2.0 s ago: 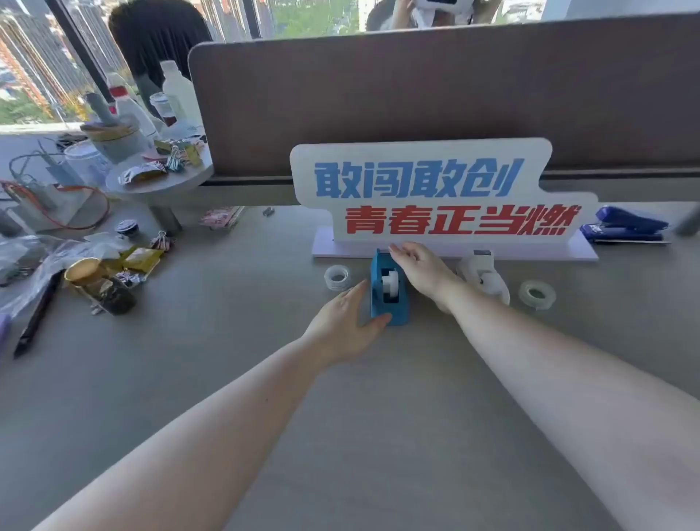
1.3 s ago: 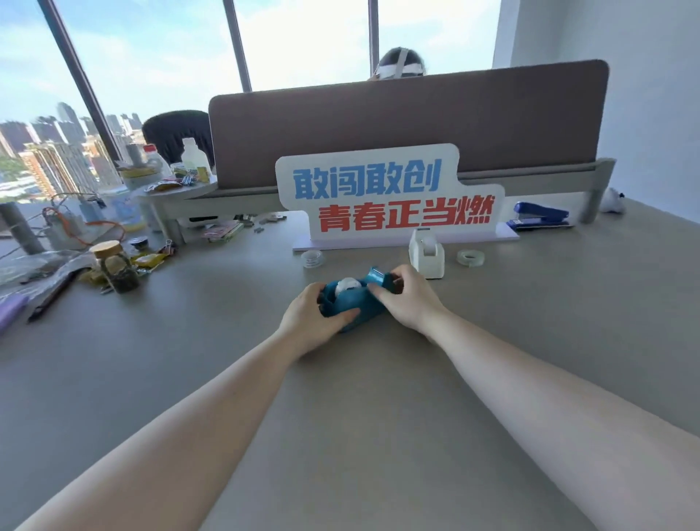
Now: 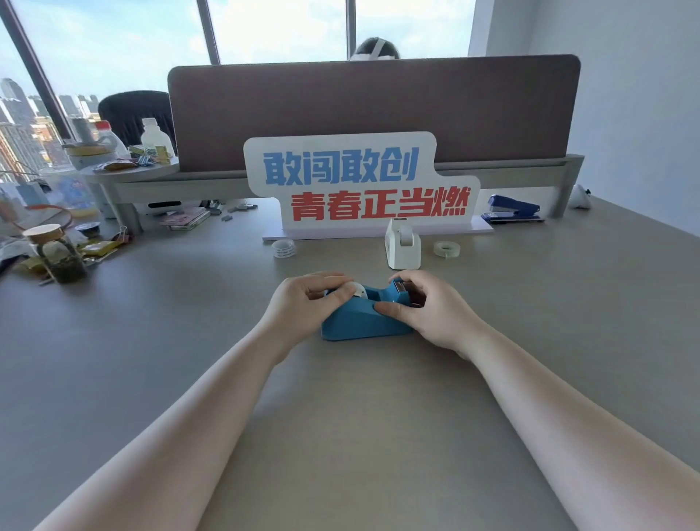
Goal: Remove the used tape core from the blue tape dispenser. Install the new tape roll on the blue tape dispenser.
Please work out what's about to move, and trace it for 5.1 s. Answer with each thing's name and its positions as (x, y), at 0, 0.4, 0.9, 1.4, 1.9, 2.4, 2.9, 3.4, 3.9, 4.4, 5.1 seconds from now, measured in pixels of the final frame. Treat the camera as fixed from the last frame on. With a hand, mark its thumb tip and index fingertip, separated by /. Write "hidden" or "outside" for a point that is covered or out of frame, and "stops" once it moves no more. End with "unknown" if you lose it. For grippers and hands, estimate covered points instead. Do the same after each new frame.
narrow white empty tape core: (353, 290) (348, 284) (350, 272) (360, 287) (309, 287) (290, 321) stops
clear tape roll with printed core: (284, 249) (284, 249) (284, 249) (284, 249) (284, 249) (284, 249) (284, 249) (283, 248) (286, 243) (311, 223) (330, 234)
small white plastic spindle: (355, 293) (348, 286) (348, 275) (358, 290) (380, 266) (377, 266) (340, 232) (347, 224) (350, 218) (351, 210) (336, 226)
left hand: (354, 282)/(360, 276) (345, 273)/(349, 267) (343, 266)/(348, 257) (356, 281)/(361, 265) (307, 280)/(305, 266) (295, 308)/(285, 303) (282, 261)/(264, 243) (298, 252)/(276, 235) (299, 245)/(273, 223) (322, 237)/(305, 211) (344, 250)/(331, 219)
right hand: (375, 303)/(385, 279) (373, 302)/(384, 279) (399, 254)/(392, 256) (369, 277)/(353, 277) (380, 271)/(376, 252) (373, 269)/(372, 249) (338, 232)/(338, 217) (345, 224)/(346, 212) (347, 219)/(349, 208) (348, 213)/(349, 194) (335, 230)/(331, 208)

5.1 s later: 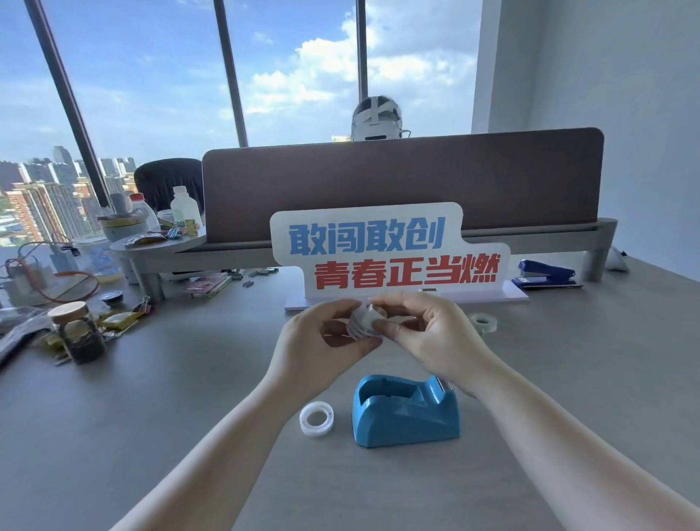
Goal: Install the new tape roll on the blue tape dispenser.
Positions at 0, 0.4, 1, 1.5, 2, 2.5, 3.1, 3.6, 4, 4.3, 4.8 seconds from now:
clear tape roll with printed core: (364, 322) (363, 324) (365, 331) (360, 330) (358, 333) (364, 333) (385, 352) (386, 374) (387, 380) (393, 388) (391, 387)
small white plastic spindle: (372, 316) (364, 320) hidden hidden hidden hidden (382, 351) (384, 377) (386, 385) (393, 391) hidden
left hand: (381, 343)/(365, 306) (379, 336)/(370, 305) (377, 348)/(370, 316) (374, 349)/(368, 316) (370, 352)/(361, 325) (372, 351)/(364, 322) (391, 352)/(377, 346) (390, 382)/(393, 351) (386, 386)/(393, 361) (381, 386)/(394, 376) (388, 392)/(396, 376)
right hand: (372, 323)/(366, 296) (376, 321)/(363, 302) (382, 319)/(359, 329) (377, 325)/(369, 327) (382, 336)/(378, 327) (387, 334)/(380, 325) (411, 354)/(407, 350) (421, 371)/(408, 373) (415, 367)/(412, 376) (414, 375)/(415, 368) (428, 367)/(421, 349)

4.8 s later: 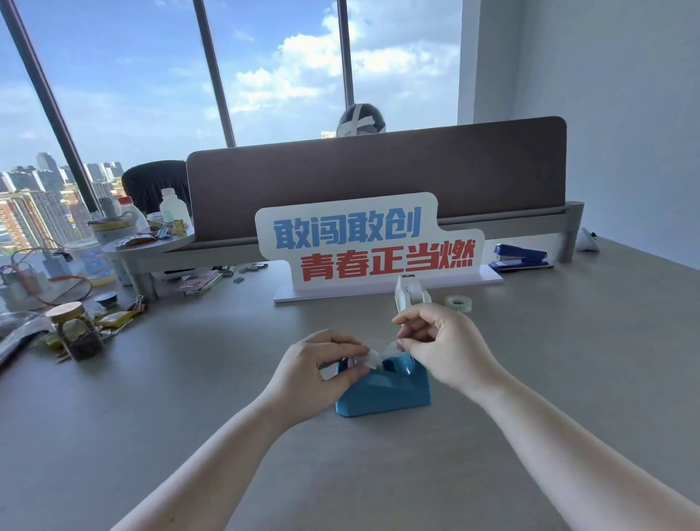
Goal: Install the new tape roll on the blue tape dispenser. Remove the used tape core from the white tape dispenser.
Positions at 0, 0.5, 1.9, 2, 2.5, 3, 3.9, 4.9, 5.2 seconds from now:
blue tape dispenser: (383, 389) (383, 389) (383, 389) (383, 389) (375, 389) (359, 381) (326, 338) (318, 309) (323, 304)
narrow white empty tape core: (303, 396) (303, 396) (303, 396) (303, 396) (303, 396) (303, 396) (297, 352) (291, 313) (292, 314)
clear tape roll with printed core: (366, 361) (368, 361) (369, 361) (368, 361) (360, 367) (355, 368) (326, 327) (322, 299) (323, 298)
left hand: (364, 366)/(371, 352) (364, 368)/(370, 351) (365, 366)/(370, 350) (366, 365)/(369, 349) (372, 359)/(370, 354) (301, 377)/(289, 343) (308, 353)/(301, 326) (301, 313)/(284, 294) (301, 312)/(285, 282)
right hand: (399, 342)/(392, 326) (433, 329)/(428, 316) (430, 374)/(424, 361) (430, 362)/(428, 360) (396, 372)/(415, 389) (341, 424)/(360, 380) (317, 367)/(333, 330) (318, 330)/(334, 313) (351, 314)/(355, 299)

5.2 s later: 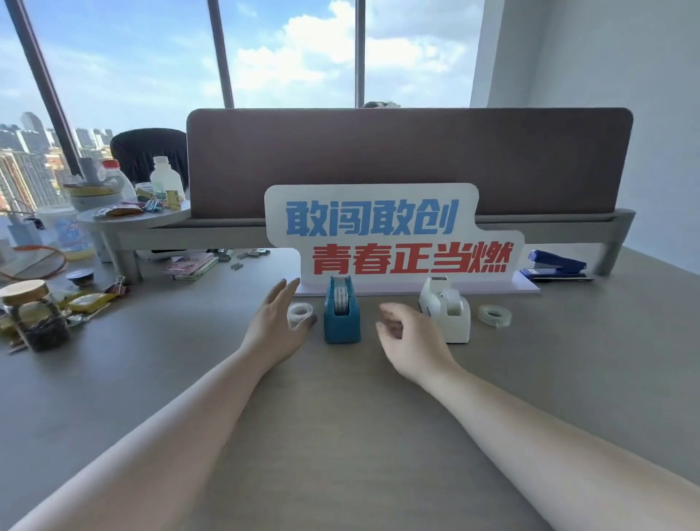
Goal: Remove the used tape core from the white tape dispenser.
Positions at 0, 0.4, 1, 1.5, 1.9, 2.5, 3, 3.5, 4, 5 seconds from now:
white tape dispenser: (445, 310) (445, 310) (446, 316) (442, 351) (433, 391) (427, 403) stops
wide translucent empty tape core: (451, 301) (451, 301) (449, 304) (433, 333) (416, 366) (415, 376) (417, 374) (423, 357) (417, 358) (452, 331)
small white plastic spindle: hidden hidden hidden hidden (421, 373) (415, 380) (417, 379) (424, 361) (416, 362) (436, 364)
left hand: (315, 313)/(297, 275) (399, 295)/(382, 253) (456, 308)/(434, 290) (469, 349)/(427, 303) (448, 386)/(425, 344) (424, 378)/(419, 356) (422, 373)/(424, 365) (418, 342)/(430, 337) (409, 344)/(422, 340) (447, 367)/(435, 345)
right hand: (378, 321)/(382, 302) (459, 258)/(461, 266) (444, 249)/(437, 272) (459, 295)/(457, 322) (446, 367)/(456, 351) (449, 422)/(455, 365) (451, 423)/(457, 369) (451, 424)/(457, 369) (464, 374)/(464, 346) (439, 346)/(457, 340)

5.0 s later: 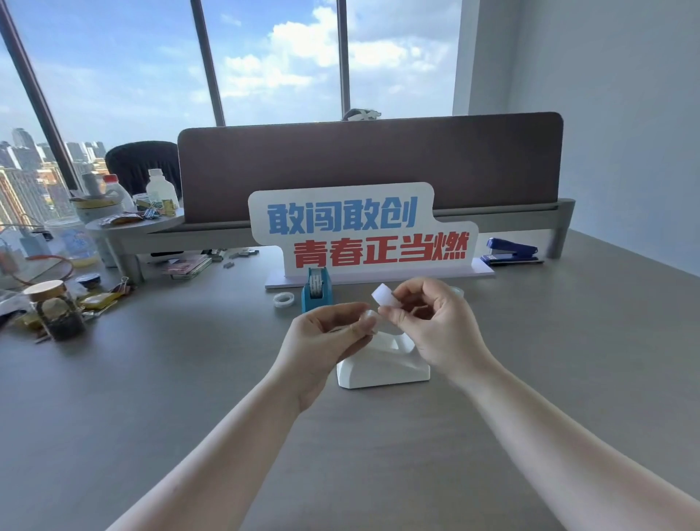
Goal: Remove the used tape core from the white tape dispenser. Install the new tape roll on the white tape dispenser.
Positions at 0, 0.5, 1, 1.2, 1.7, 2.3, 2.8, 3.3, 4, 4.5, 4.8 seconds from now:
wide translucent empty tape core: (386, 297) (457, 343) (459, 356) stops
small white plastic spindle: (371, 320) (366, 315) (381, 294) (379, 297) (371, 300) (369, 297) (379, 279) stops
pale yellowish tape roll: (457, 292) (457, 292) (457, 292) (457, 292) (442, 291) (434, 272) (397, 268) (394, 271) (390, 272) stops
left hand: (375, 319)/(373, 307) (365, 309)/(369, 295) (387, 289)/(384, 283) (383, 291)/(380, 285) (373, 294)/(373, 288) (371, 294)/(370, 286) (381, 277)/(377, 271) (387, 286)/(384, 269) (384, 288)/(385, 272) (385, 284)/(382, 268) (388, 279)/(381, 266)
right hand: (378, 309)/(391, 303) (453, 339)/(462, 347) (449, 320)/(458, 329) (453, 295)/(462, 299) (426, 294)/(447, 282) (417, 271)/(424, 264) (402, 262)/(387, 253) (397, 265)/(380, 259) (399, 267)/(378, 260) (400, 270)/(381, 257) (397, 270)/(377, 254)

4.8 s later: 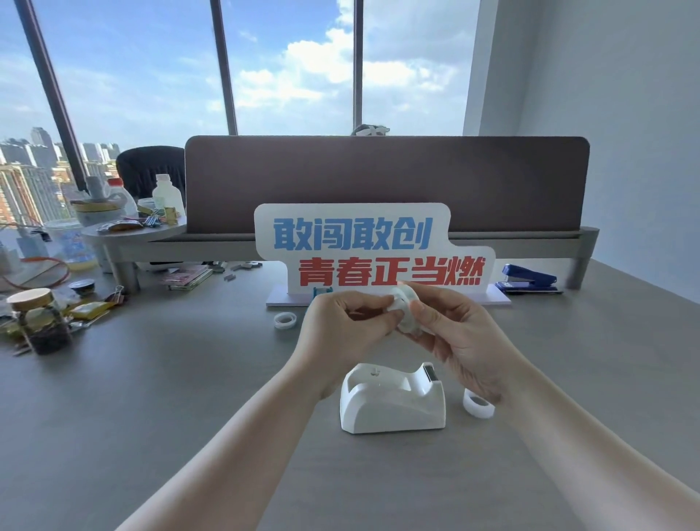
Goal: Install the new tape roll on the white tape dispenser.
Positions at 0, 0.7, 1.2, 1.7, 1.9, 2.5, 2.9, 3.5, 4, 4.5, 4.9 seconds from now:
small white plastic spindle: (399, 309) (399, 316) (398, 332) (375, 310) (380, 316) (379, 328) (379, 336) (370, 362) (374, 369) (377, 378) hidden
pale yellowish tape roll: (407, 309) (406, 314) (399, 329) (376, 308) (379, 313) (377, 327) (380, 336) (372, 360) (374, 363) (378, 372) (381, 375)
left hand: (404, 313)/(397, 297) (411, 313)/(387, 272) (408, 336)/(390, 321) (387, 322)/(365, 301) (394, 331)/(371, 308) (380, 346)/(372, 320) (381, 344)/(381, 340) (379, 368)/(374, 336) (382, 371)/(382, 336) (375, 363)/(383, 353) (379, 372)/(386, 360)
right hand: (417, 305)/(394, 285) (419, 302)/(387, 298) (414, 318)/(387, 325) (408, 293)/(393, 324) (399, 305)/(392, 323) (398, 326)/(394, 328) (406, 343)/(404, 335) (397, 364)/(399, 357) (397, 367)/(401, 360) (399, 373)/(405, 362) (406, 374)/(407, 360)

